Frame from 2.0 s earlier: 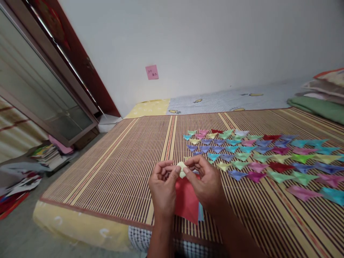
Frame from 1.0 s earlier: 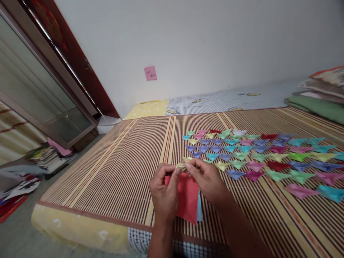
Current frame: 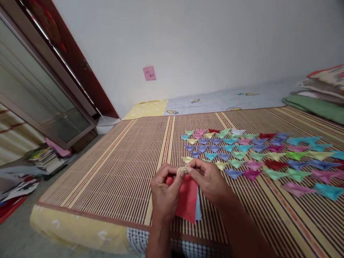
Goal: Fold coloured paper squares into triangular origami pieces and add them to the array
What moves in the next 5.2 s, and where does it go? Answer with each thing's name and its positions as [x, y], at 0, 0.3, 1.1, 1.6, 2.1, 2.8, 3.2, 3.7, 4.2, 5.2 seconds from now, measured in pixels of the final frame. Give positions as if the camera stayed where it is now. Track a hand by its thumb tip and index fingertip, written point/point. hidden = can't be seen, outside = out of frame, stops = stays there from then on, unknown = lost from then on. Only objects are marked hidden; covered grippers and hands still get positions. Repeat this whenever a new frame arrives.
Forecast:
pale yellow origami piece: [182, 171] [181, 171] [182, 173] [179, 168] [180, 170] [179, 167] [178, 165] [175, 163] [177, 163] [175, 166]
left hand: [182, 170]/[183, 176] [182, 169]/[180, 175] [186, 173]/[181, 179] [181, 170]/[178, 172] [182, 171]/[178, 166] [180, 169]/[180, 166] [176, 169]/[175, 166] [175, 167]/[174, 166] [179, 168]/[171, 163] [176, 167]/[176, 170]
right hand: [186, 168]/[187, 173] [184, 167]/[186, 174] [184, 167]/[187, 174] [181, 172]/[185, 171] [185, 173]/[186, 176] [184, 167]/[181, 171] [181, 170]/[180, 169] [180, 167]/[178, 168] [183, 164]/[182, 169] [181, 166]/[181, 173]

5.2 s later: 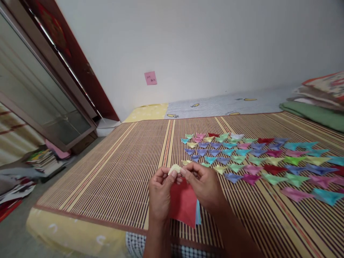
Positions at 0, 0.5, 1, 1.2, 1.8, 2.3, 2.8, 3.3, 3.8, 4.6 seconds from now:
pale yellow origami piece: [175, 169] [177, 169] [181, 214] [195, 256] hidden hidden hidden hidden hidden hidden
left hand: [176, 170]/[176, 174] [176, 170]/[176, 175] [180, 215]/[181, 224] outside unknown
right hand: [182, 169]/[181, 177] [181, 169]/[180, 178] [186, 216]/[185, 231] outside unknown

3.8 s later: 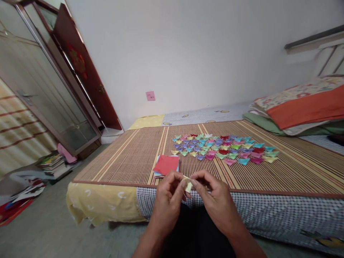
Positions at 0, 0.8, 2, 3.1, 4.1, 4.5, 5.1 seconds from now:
pale yellow origami piece: [188, 184] [189, 181] [184, 186] [196, 167] [190, 185] [190, 185] [194, 187]
left hand: [189, 179]/[189, 186] [186, 178]/[188, 180] [188, 186]/[190, 188] [194, 188]/[199, 172] [187, 180]/[193, 183] [193, 191]/[195, 189] [196, 181]/[193, 188]
right hand: [193, 178]/[191, 183] [197, 176]/[196, 181] [192, 183]/[190, 187] [200, 173]/[197, 176] [199, 183]/[197, 192] [196, 183]/[193, 190] [198, 180]/[193, 185]

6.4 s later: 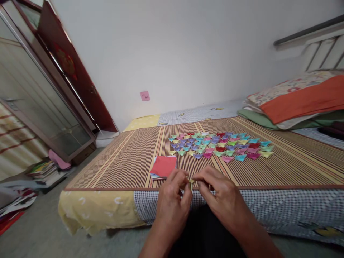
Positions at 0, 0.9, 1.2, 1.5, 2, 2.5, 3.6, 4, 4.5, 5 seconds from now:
pale yellow origami piece: [191, 183] [194, 183] [193, 185] [193, 186] [194, 187] [193, 190] [194, 188] [195, 188] [196, 193] [194, 189]
left hand: [186, 184]/[191, 190] [189, 183]/[196, 188] [193, 182]/[197, 181] [192, 176]/[196, 180] [198, 180]/[195, 181] [193, 177]/[195, 180] [193, 180]/[188, 186] [193, 177]/[189, 183] [193, 184]/[189, 188] [192, 180]/[188, 187]
right hand: [202, 181]/[193, 184] [200, 183]/[197, 187] [198, 180]/[196, 187] [197, 182]/[196, 189] [196, 184]/[197, 191] [195, 184]/[194, 191] [195, 184]/[195, 189] [197, 184]/[198, 192] stops

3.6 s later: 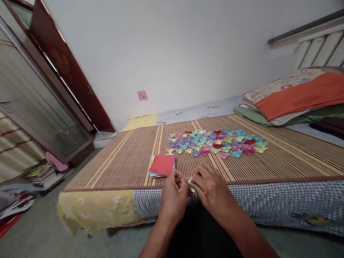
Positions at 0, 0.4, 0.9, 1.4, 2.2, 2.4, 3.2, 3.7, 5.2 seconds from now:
pale yellow origami piece: [191, 184] [192, 184] [194, 188] [191, 185] [192, 191] [191, 193] [193, 186] [192, 187] [191, 184]
left hand: [190, 176]/[185, 182] [190, 173]/[187, 179] [190, 180]/[187, 185] [190, 176]/[186, 183] [194, 192]/[196, 182] [193, 194]/[197, 186] [189, 188]/[189, 192] [191, 187]/[191, 191] [185, 184]/[193, 188]
right hand: [192, 180]/[192, 185] [194, 180]/[195, 187] [195, 182]/[194, 187] [195, 181]/[194, 189] [195, 186]/[188, 189] [194, 188]/[185, 187] [200, 182]/[194, 181] [196, 182]/[194, 187] [199, 180]/[195, 186]

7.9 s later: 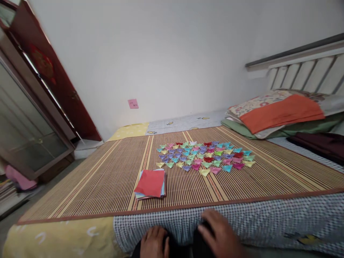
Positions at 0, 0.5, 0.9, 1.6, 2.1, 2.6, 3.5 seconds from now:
left hand: [162, 238]/[167, 237] [134, 242]/[137, 237] [136, 242]/[140, 238] [145, 240]/[151, 238] stops
right hand: [203, 225]/[201, 217] [207, 244]/[201, 240] [194, 232]/[190, 238] [149, 195]/[148, 194] [150, 193]/[149, 196] [167, 179]/[165, 177] [166, 179]/[164, 182]

